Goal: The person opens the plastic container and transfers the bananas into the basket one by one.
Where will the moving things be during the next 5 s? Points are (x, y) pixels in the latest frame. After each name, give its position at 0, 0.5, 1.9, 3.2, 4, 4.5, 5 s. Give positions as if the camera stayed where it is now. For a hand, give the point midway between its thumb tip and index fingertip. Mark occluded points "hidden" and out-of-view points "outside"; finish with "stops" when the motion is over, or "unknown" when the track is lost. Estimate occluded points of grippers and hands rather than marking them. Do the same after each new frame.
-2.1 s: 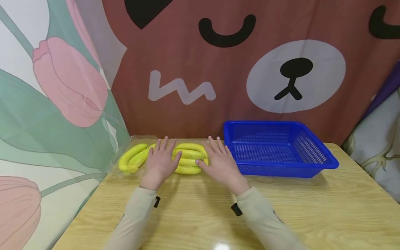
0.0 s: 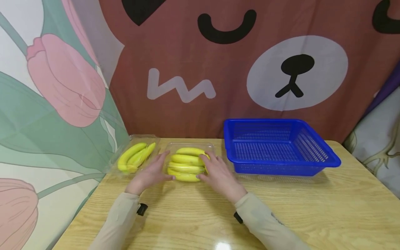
clear plastic clamshell container: (189, 162) (189, 162) (188, 159) (190, 157) (192, 150) stops
left hand: (174, 163) (175, 162) (170, 155) (175, 162) (178, 163) stops
right hand: (199, 166) (201, 165) (204, 160) (210, 145) (214, 138) (210, 142) (198, 151)

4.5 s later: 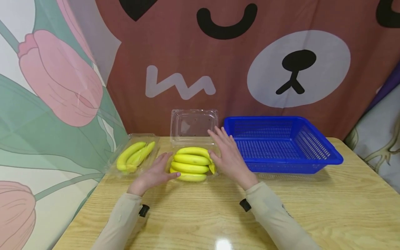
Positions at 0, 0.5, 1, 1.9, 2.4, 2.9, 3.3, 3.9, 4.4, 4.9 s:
bunch of three yellow bananas: (189, 168) (189, 168) (189, 167) (190, 167) (191, 165) (191, 161) (193, 154) (200, 143) (211, 137) (226, 134)
right hand: (210, 141) (198, 150) (192, 160) (196, 161) (196, 159) (198, 154) (202, 147) (211, 137) (223, 131) (239, 129)

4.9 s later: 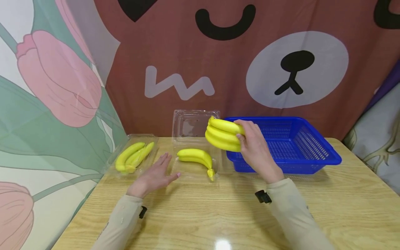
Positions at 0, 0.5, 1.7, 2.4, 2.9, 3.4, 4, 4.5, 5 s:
bunch of three yellow bananas: (224, 135) (244, 133) (274, 140) (272, 143) (269, 150) stops
right hand: (238, 129) (257, 128) (288, 134) (283, 137) (284, 134) (279, 135) (257, 136) (225, 140) (206, 143)

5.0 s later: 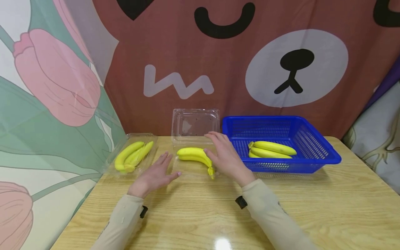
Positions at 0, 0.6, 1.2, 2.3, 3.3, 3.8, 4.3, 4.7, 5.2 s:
bunch of two yellow bananas: (198, 155) (198, 155) (196, 153) (197, 153) (195, 140) (207, 130) (234, 126) (254, 126) (271, 129)
right hand: (206, 143) (195, 149) (197, 150) (201, 153) (202, 139) (215, 130) (243, 127) (265, 126) (282, 128)

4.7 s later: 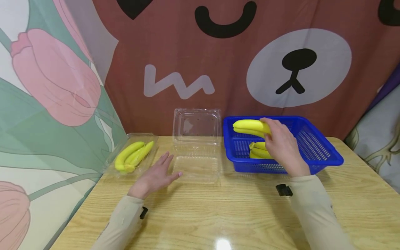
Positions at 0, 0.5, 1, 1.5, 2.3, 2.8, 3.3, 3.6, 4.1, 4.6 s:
bunch of two yellow bananas: (254, 128) (272, 131) (270, 133) (268, 137) (280, 146) stops
right hand: (266, 127) (283, 129) (282, 130) (280, 130) (275, 131) (258, 131) (230, 137) (213, 140) (189, 145) (188, 145)

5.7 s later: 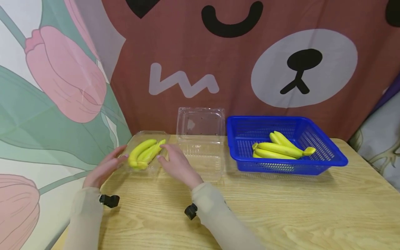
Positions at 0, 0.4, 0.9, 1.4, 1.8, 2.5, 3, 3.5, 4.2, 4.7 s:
clear plastic container with bananas: (146, 153) (146, 153) (146, 153) (146, 149) (156, 143) (177, 138) (197, 139) (215, 141) (238, 144) (253, 145)
left hand: (129, 151) (129, 151) (128, 152) (129, 148) (137, 142) (158, 138) (177, 140) (193, 142) (217, 144) (232, 145)
right hand: (160, 150) (156, 150) (153, 159) (164, 148) (175, 140) (202, 135) (223, 134) (242, 136) (267, 140) (282, 141)

